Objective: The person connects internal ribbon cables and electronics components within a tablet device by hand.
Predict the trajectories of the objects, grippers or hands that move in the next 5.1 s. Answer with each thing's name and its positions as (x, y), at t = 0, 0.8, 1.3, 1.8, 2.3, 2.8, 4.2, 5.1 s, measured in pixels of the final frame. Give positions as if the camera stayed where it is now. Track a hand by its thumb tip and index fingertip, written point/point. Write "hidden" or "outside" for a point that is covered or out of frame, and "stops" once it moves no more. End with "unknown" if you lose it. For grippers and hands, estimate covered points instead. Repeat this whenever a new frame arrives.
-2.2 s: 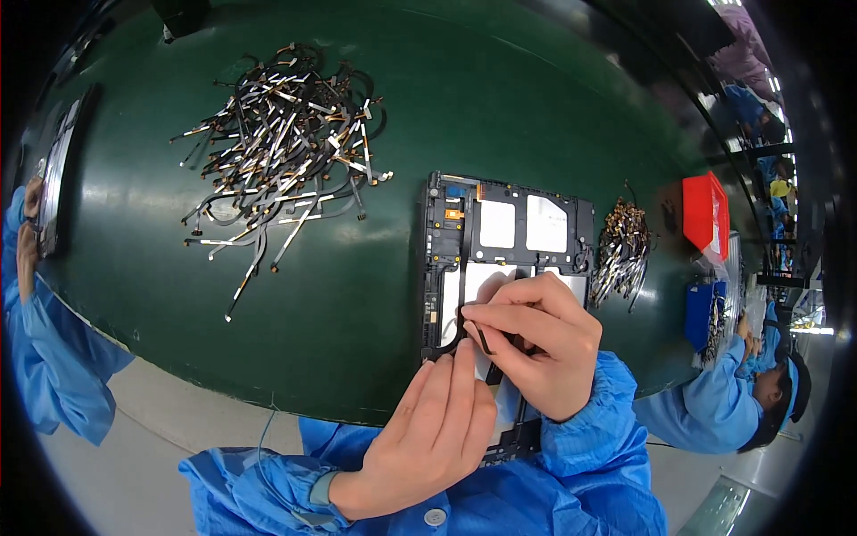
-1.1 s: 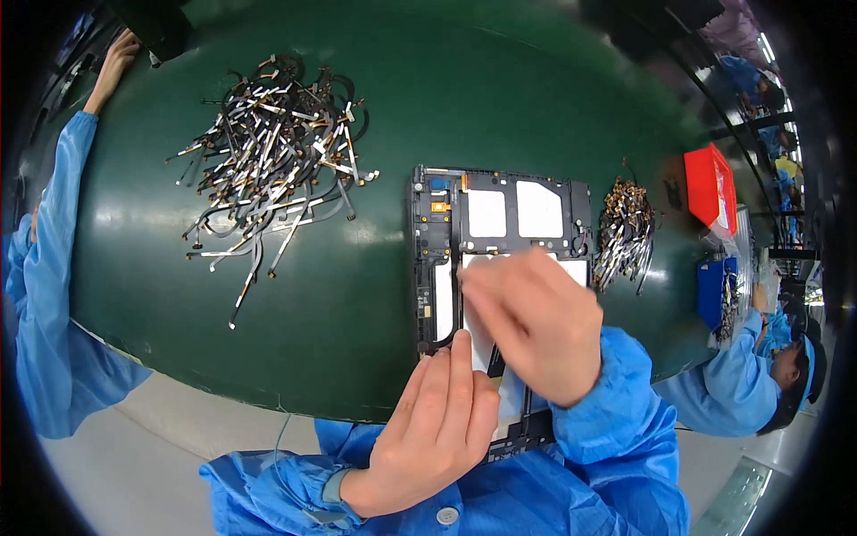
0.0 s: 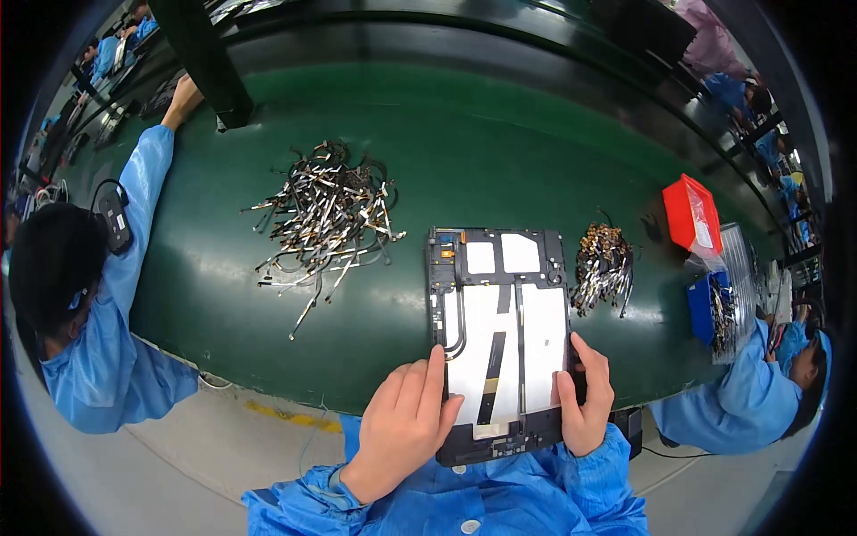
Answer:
open tablet chassis: (499, 340) (555, 93) (505, 63) (456, 44) stops
curved black ribbon cable: hidden hidden hidden hidden (428, 174) (483, 158) (568, 351) (558, 235)
large pile of black and silver ribbon cables: (328, 214) (328, 214) (325, 204) (338, 210) (353, 210) (344, 214) stops
left hand: (451, 397)/(435, 350) (349, 294)/(345, 272) (366, 230)/(364, 187) (340, 205)/(312, 164) (368, 213)/(323, 160) (426, 239)/(419, 193) (561, 398)/(581, 369) (512, 260)/(497, 231)
right hand: (563, 376)/(575, 340) (612, 110)/(625, 80) (533, 74)/(550, 54) (382, 170)/(364, 155) (413, 152)/(409, 145) (481, 112)/(472, 104) (591, 384)/(602, 372) (702, 211)/(704, 205)

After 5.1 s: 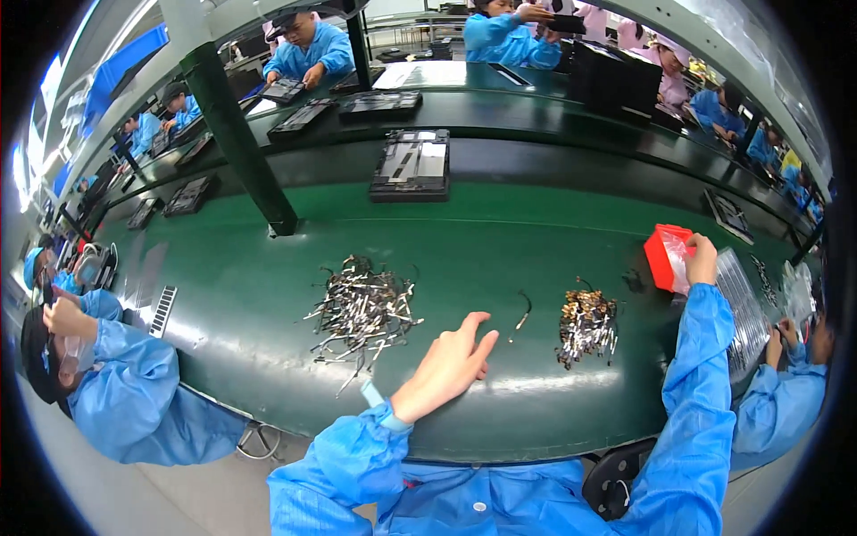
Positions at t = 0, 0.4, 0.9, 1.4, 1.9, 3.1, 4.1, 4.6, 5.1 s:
large pile of black and silver ribbon cables: (362, 311) (365, 311) (368, 314) (338, 312) (321, 305) stops
small bunch of black and silver ribbon cables: hidden hidden hidden (410, 315) (413, 322) (428, 318) (445, 323) (442, 324) (437, 321)
left hand: (492, 336)/(482, 315) (315, 287)/(310, 274) (371, 308)/(369, 281) (372, 320)/(370, 286) (372, 323)/(364, 281) (382, 365)/(387, 342) (391, 339)/(399, 331) (396, 342)/(405, 325) (414, 383)/(405, 340)
right hand: (689, 249)/(689, 243) (475, 323)/(466, 311) (414, 331)/(400, 307) (418, 336)/(405, 295) (401, 352)/(388, 308) (422, 350)/(411, 340) (496, 308)/(485, 299) (480, 348)/(472, 333) (473, 322)/(462, 309)

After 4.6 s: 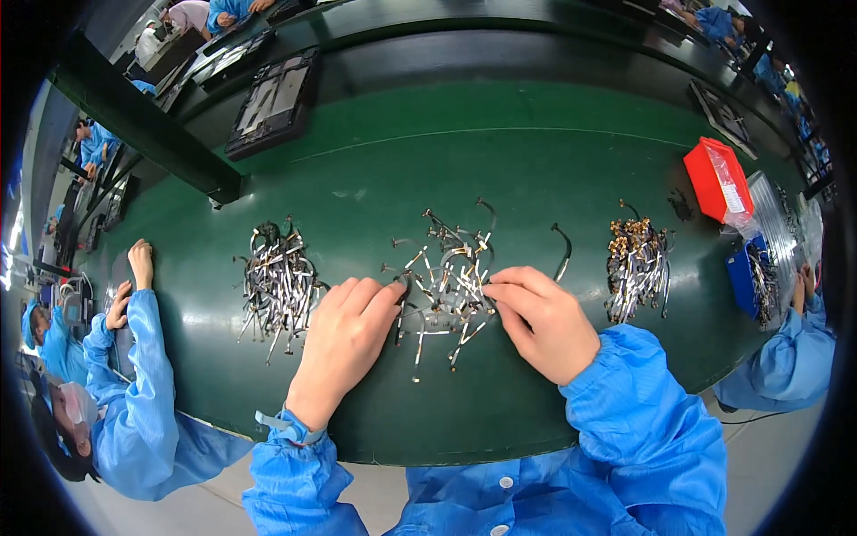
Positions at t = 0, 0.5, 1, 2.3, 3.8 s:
small bunch of black and silver ribbon cables: (447, 284) (441, 283) (446, 282) (452, 295) (455, 318)
left hand: (390, 313)/(398, 291) (423, 367)/(401, 315) (450, 345)/(421, 292) (426, 323)/(416, 297) (457, 300)/(459, 284)
right hand: (503, 309)/(490, 291) (489, 275)/(472, 260) (496, 213)/(469, 193) (446, 230)/(421, 227) (503, 226)/(498, 219)

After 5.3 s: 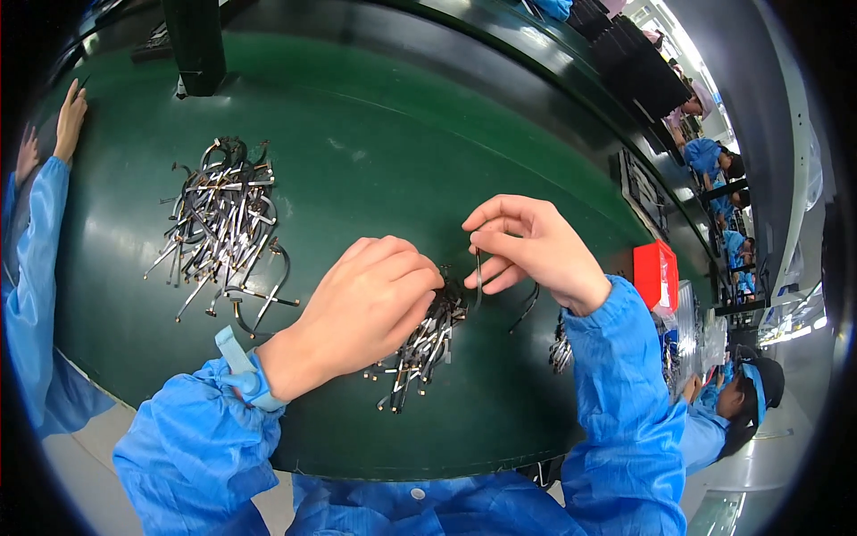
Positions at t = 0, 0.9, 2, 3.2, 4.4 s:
curved black ribbon cable: (528, 306) (528, 306) (528, 306) (528, 306) (668, 158)
left hand: (424, 297)/(430, 285) (428, 331)/(444, 317) (392, 407)/(382, 339) (397, 443)/(408, 405) (578, 223)/(571, 210)
right hand: (474, 235)/(466, 231) (524, 272)/(517, 254) (486, 314)/(479, 292) (436, 409)/(425, 383) (669, 164)/(661, 157)

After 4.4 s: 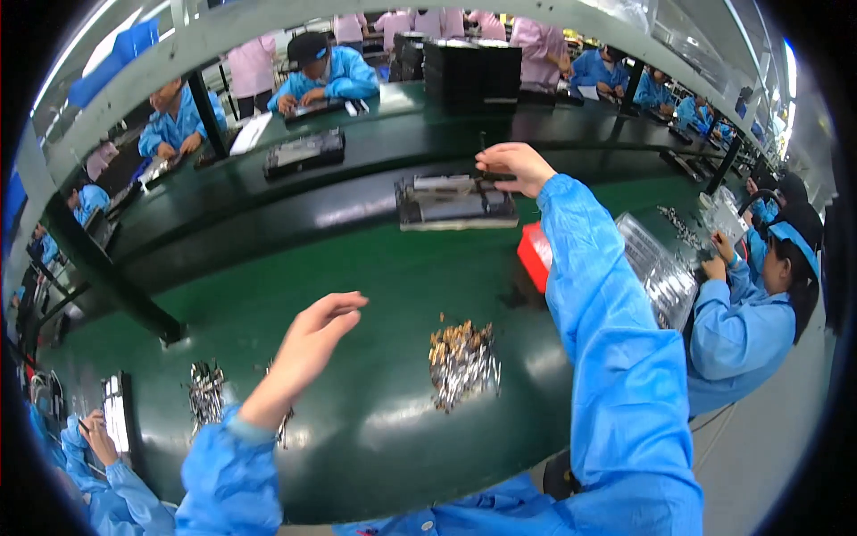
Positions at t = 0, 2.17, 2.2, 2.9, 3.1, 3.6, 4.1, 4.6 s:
open tablet chassis: (455, 202) (395, 463) stops
curved black ribbon cable: (482, 150) (362, 484) (366, 482) (362, 484) (364, 483) (365, 481) (364, 474) (361, 473)
left hand: (356, 316)/(366, 302) (342, 527)/(340, 514) (337, 523)/(336, 510) (350, 511)/(353, 498) (352, 515)/(357, 504) (377, 514)/(377, 506) (390, 515)/(374, 497) (386, 513)/(375, 500)
right hand: (481, 158)/(474, 157) (368, 478)/(361, 469) (366, 476)/(359, 469) (363, 475)/(357, 467) (364, 476)/(358, 468) (367, 475)/(364, 466) (367, 462)/(365, 455) (361, 454)/(357, 447)

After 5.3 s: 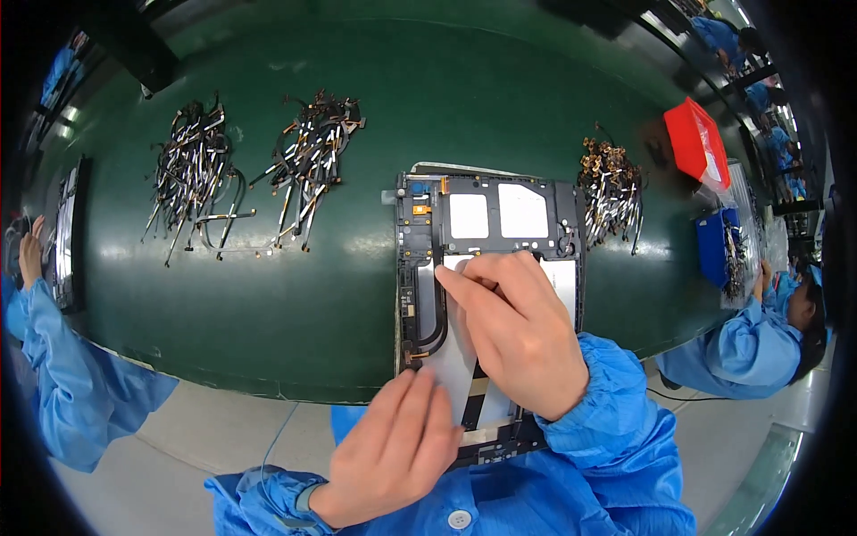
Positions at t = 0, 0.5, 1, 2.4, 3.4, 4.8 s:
open tablet chassis: (487, 308) (490, 315) (543, 226) outside stops
curved black ribbon cable: (443, 324) (445, 326) (473, 225) hidden hidden hidden
small bunch of black and silver ribbon cables: (315, 154) (315, 154) (315, 154) (392, 161) (444, 312) (437, 401)
left hand: (443, 421)/(435, 387) (407, 392)/(407, 357) (410, 360)/(396, 286) (276, 270)/(268, 225) (370, 416)/(373, 391) (399, 394)/(487, 380)
right hand: (471, 306)/(451, 273) (606, 339)/(609, 306) (654, 311)/(670, 213) (406, 226)/(386, 166) (508, 322)/(493, 279) (418, 394)/(386, 354)

